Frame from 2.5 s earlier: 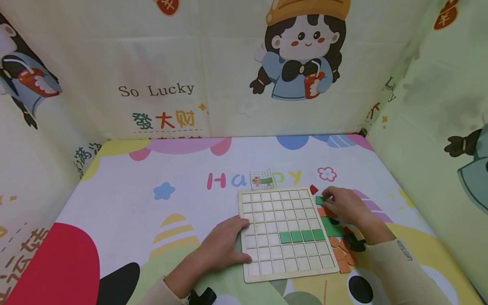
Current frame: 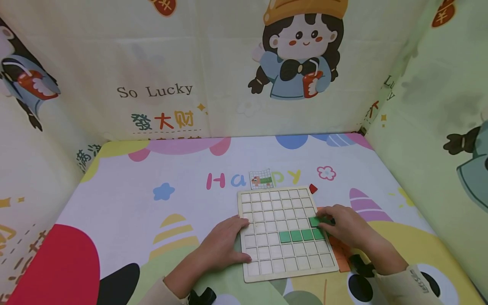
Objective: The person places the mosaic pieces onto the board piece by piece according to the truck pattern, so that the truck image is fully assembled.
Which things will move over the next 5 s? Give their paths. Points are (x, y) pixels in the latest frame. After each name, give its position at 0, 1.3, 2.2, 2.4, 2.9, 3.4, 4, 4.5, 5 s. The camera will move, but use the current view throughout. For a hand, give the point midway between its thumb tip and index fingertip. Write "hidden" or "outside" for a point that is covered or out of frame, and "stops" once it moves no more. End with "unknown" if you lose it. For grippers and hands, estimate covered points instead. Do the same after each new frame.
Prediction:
right hand: (318, 225) (327, 219) (329, 226) (329, 224) (328, 220) (327, 220) stops

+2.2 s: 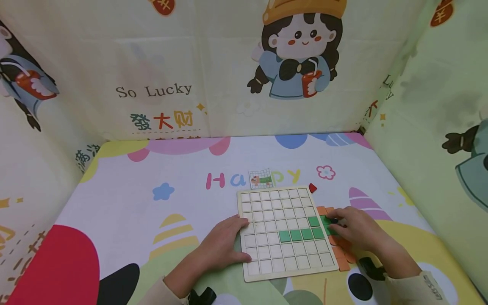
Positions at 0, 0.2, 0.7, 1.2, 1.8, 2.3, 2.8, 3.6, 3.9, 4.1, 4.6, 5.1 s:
green square tile: (324, 220) (324, 218) (324, 217) (323, 216) (323, 216) (323, 216) (323, 213) (309, 217) (305, 219) stops
right hand: (329, 226) (329, 223) (328, 219) (326, 220) (325, 219) (325, 219) (325, 216) (312, 220) (308, 222) (306, 223) stops

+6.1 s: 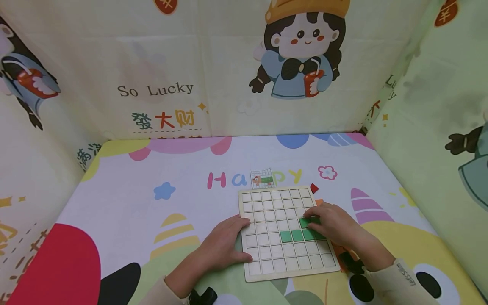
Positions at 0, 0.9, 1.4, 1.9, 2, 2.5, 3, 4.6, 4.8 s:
green square tile: (330, 230) (330, 230) (330, 230) (329, 228) (329, 226) (327, 221) (326, 218) (302, 221) (300, 222)
right hand: (307, 225) (328, 222) (333, 228) (332, 230) (331, 229) (329, 226) (329, 222) (305, 223) (302, 224)

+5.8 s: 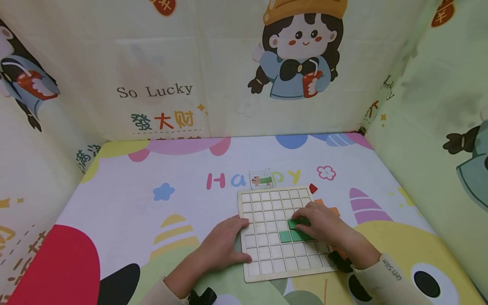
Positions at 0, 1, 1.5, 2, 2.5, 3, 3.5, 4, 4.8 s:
green square tile: (337, 230) (337, 230) (337, 230) (337, 230) (337, 230) (338, 228) (336, 227) (335, 224) (325, 222)
right hand: (295, 227) (300, 224) (314, 221) (329, 223) (339, 230) (341, 233) (337, 231) (337, 230) (326, 226)

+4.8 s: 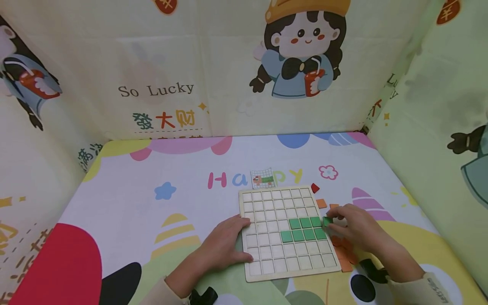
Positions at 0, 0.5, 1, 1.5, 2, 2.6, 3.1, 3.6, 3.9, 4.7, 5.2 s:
green square tile: (327, 222) (307, 222) (292, 223) (285, 224) stops
right hand: (328, 226) (309, 226) (294, 226) (286, 227) (283, 229) (284, 229) (288, 225) (309, 224) (320, 226) (337, 249) (339, 258)

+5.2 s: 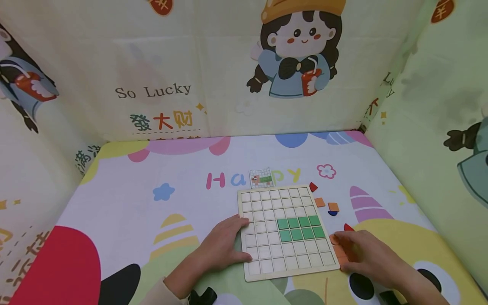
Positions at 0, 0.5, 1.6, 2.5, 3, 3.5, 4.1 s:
orange square tile: (343, 263) (343, 261) (334, 240) (332, 234) (333, 236) (333, 236) (330, 229)
orange rounded tile: (334, 240) (333, 239) (326, 219) (323, 212) stops
orange square tile: (339, 251) (338, 250) (329, 229) (327, 222) stops
orange square tile: hidden hidden (342, 229) (337, 222) stops
right hand: (338, 256) (340, 256) (332, 235) (332, 233) (336, 242) (336, 241) (333, 234)

